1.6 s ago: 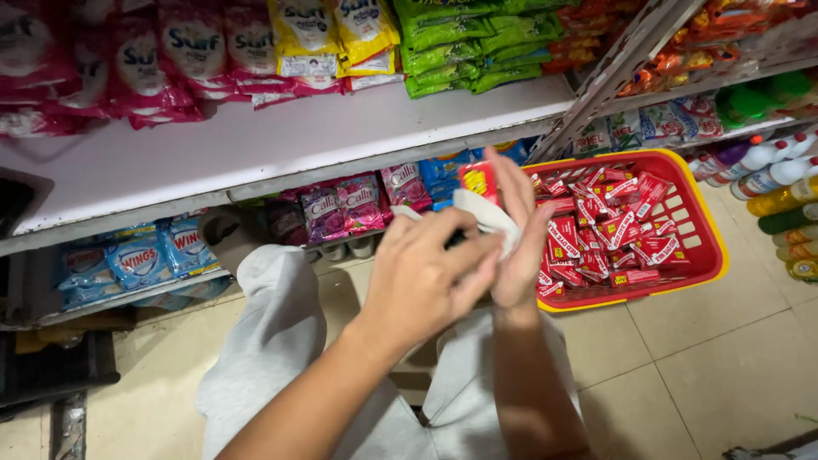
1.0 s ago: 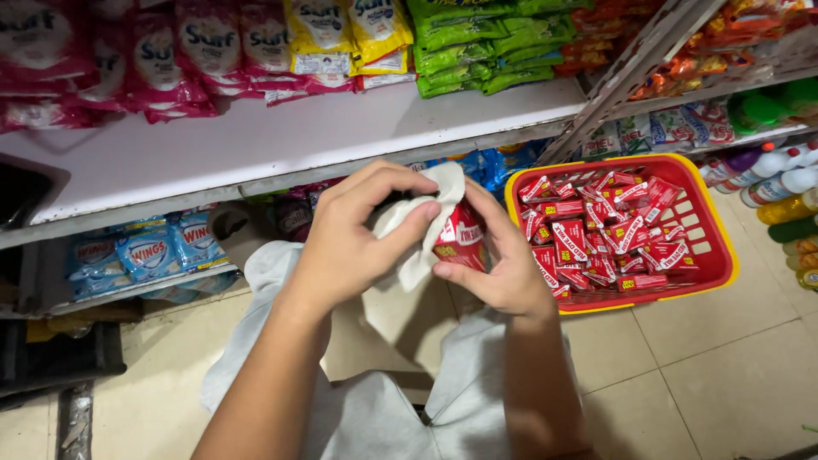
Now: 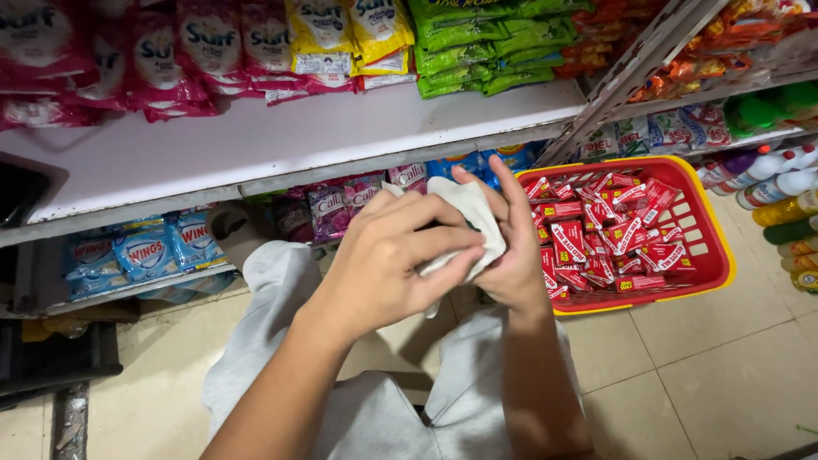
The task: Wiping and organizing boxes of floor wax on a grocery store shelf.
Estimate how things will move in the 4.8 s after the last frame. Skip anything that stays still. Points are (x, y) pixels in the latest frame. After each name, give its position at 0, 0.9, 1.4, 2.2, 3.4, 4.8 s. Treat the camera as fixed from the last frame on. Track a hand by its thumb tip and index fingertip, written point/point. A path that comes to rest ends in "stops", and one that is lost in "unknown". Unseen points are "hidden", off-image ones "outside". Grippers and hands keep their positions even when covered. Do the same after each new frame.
white cleaning cloth with dark green cuff: (465, 227) (459, 219) (461, 226) (437, 182) (414, 158) (419, 178)
red floor wax box: (489, 242) (489, 247) (492, 244) (478, 219) (473, 196) (482, 201)
left hand: (468, 257)/(475, 245) (467, 228)/(461, 223) (465, 242)/(465, 231) (475, 212)/(471, 204) (450, 191)/(448, 185) (471, 217)/(469, 207)
right hand: (442, 267)/(492, 161) (447, 255)/(493, 163) (451, 236)/(480, 166) (506, 184)/(472, 183) (491, 196)/(479, 190) (486, 210)/(487, 181)

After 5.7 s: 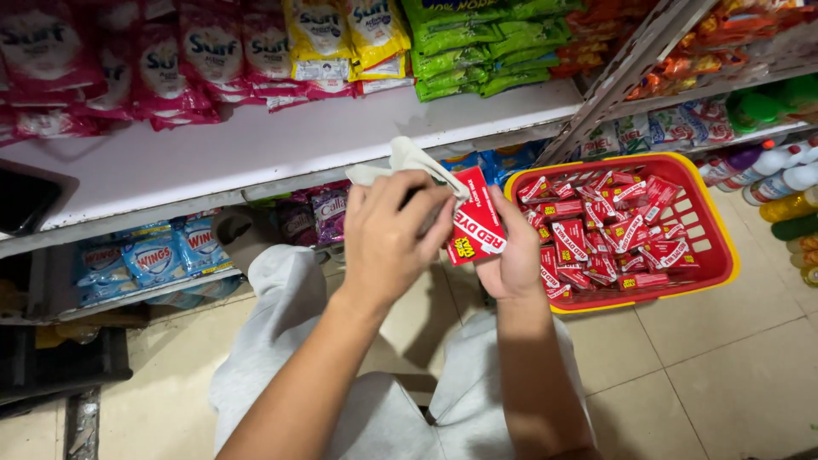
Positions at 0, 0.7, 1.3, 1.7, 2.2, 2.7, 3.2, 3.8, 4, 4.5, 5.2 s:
white cleaning cloth with dark green cuff: (404, 164) (400, 160) (436, 261) (415, 269) (412, 265) (413, 259) (435, 269) (436, 277) (433, 280) stops
red floor wax box: (473, 217) (457, 224) (469, 193) (437, 179) (467, 174) (467, 182) hidden hidden hidden hidden outside
left hand: (453, 204)/(450, 197) (442, 191)/(441, 182) (468, 235)/(448, 198) (454, 210)/(438, 213) (446, 217)/(432, 178) (438, 211)/(443, 203) (453, 225)/(467, 215) (456, 229)/(465, 223) (456, 230)/(464, 228) stops
right hand: (501, 190)/(470, 181) (482, 196)/(453, 185) (484, 199)/(488, 160) (474, 228)/(467, 165) (501, 215)/(512, 170) (484, 235)/(498, 194) outside outside outside outside outside

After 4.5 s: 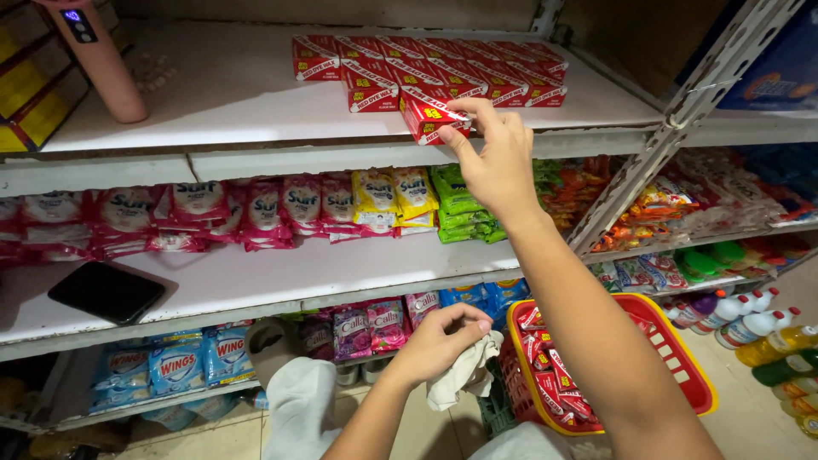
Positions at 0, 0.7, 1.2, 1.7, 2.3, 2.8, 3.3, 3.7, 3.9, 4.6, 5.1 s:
red floor wax box: (435, 115) (424, 100) (427, 108) stops
left hand: (483, 328)/(486, 329) (483, 329)/(486, 331) (482, 331)/(484, 330) (481, 331)/(485, 332) (485, 335)/(488, 335) (487, 337)/(491, 337) (490, 340)/(494, 339) (494, 341)/(496, 342) (489, 345)/(492, 345) stops
right hand: (437, 135)/(450, 109) (428, 118)/(445, 95) (477, 100)/(481, 67) (466, 97)/(472, 77) (461, 94)/(468, 73) (460, 96)/(466, 76) (458, 94)/(464, 75) (459, 96)/(464, 74) (526, 55)/(521, 32) (527, 81)/(536, 90) (538, 68)/(531, 69)

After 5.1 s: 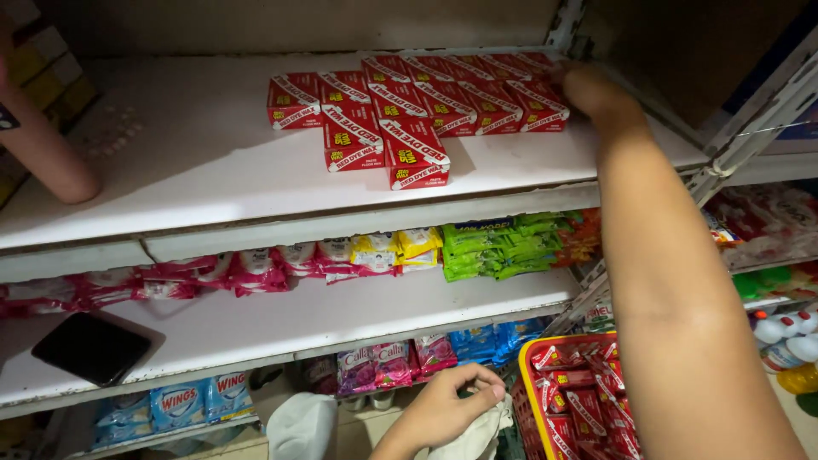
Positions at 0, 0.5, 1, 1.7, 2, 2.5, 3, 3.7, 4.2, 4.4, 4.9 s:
white cleaning cloth with dark green cuff: (476, 434) (285, 284) (152, 155) stops
left hand: (497, 394)/(499, 393) (238, 270)/(245, 253) (408, 173)/(337, 121) (374, 197)/(335, 100) (362, 185)/(334, 105) (364, 166)/(334, 97) (357, 165)/(331, 94) (355, 162)/(323, 78) (347, 163)/(314, 82) (351, 163)/(316, 84) (317, 76)/(296, 113)
right hand: (555, 74)/(548, 74) (575, 49)/(562, 65) (560, 50)/(558, 50) (482, 78)/(485, 69) (485, 94)/(491, 82) (485, 98)/(491, 93) (495, 77)/(497, 73) (591, 42)/(559, 61) (600, 31)/(558, 55) (592, 29)/(550, 56) (602, 32)/(572, 53)

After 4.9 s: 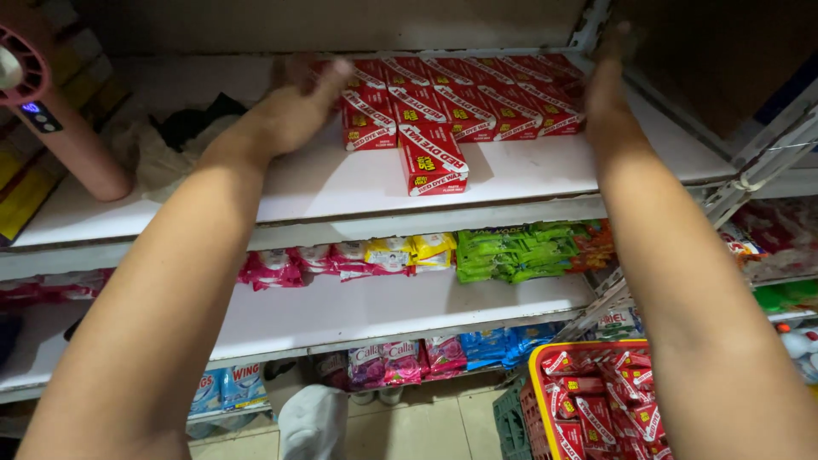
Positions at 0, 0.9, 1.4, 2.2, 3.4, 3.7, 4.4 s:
left hand: (342, 65)/(319, 102) (324, 91)/(304, 68) (360, 91)/(318, 65) (353, 89)/(330, 79) (328, 87)/(311, 79) stops
right hand: (633, 26)/(599, 47) (532, 31)/(535, 34) (420, 70)/(422, 71) (423, 18)/(413, 5) (627, 31)/(597, 48) (629, 34)/(593, 57) (621, 42)/(587, 59)

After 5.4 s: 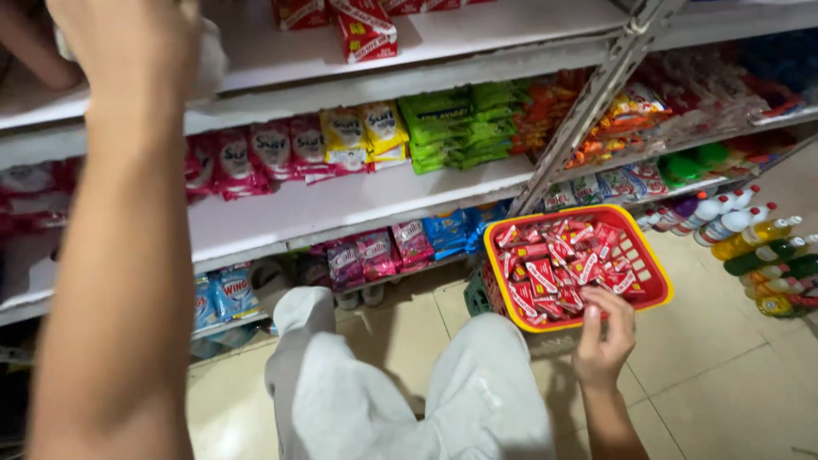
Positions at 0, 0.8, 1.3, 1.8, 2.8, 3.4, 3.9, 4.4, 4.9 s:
white cleaning cloth with dark green cuff: (204, 61) (539, 351) (512, 350) (503, 357) (494, 336) (452, 310) (461, 299) (450, 275) (453, 292)
red floor wax box: hidden hidden hidden hidden hidden (540, 285) (530, 279) (483, 276) (481, 276)
left hand: (226, 21)/outside (529, 356)/(542, 325) (529, 350)/(536, 327) (514, 345)/(522, 319) (507, 316)/(508, 292) (465, 298)/(457, 265) (473, 304)/(464, 264) (459, 280)/(454, 252) (470, 301)/(458, 259)
right hand: (589, 308)/(586, 297) (579, 346)/(564, 343) (568, 327)/(531, 322) (517, 345)/(516, 321) (536, 353)/(518, 319) (526, 285)/(531, 283) (538, 280)/(545, 285) (491, 303)/(496, 257) (485, 305)/(495, 260)

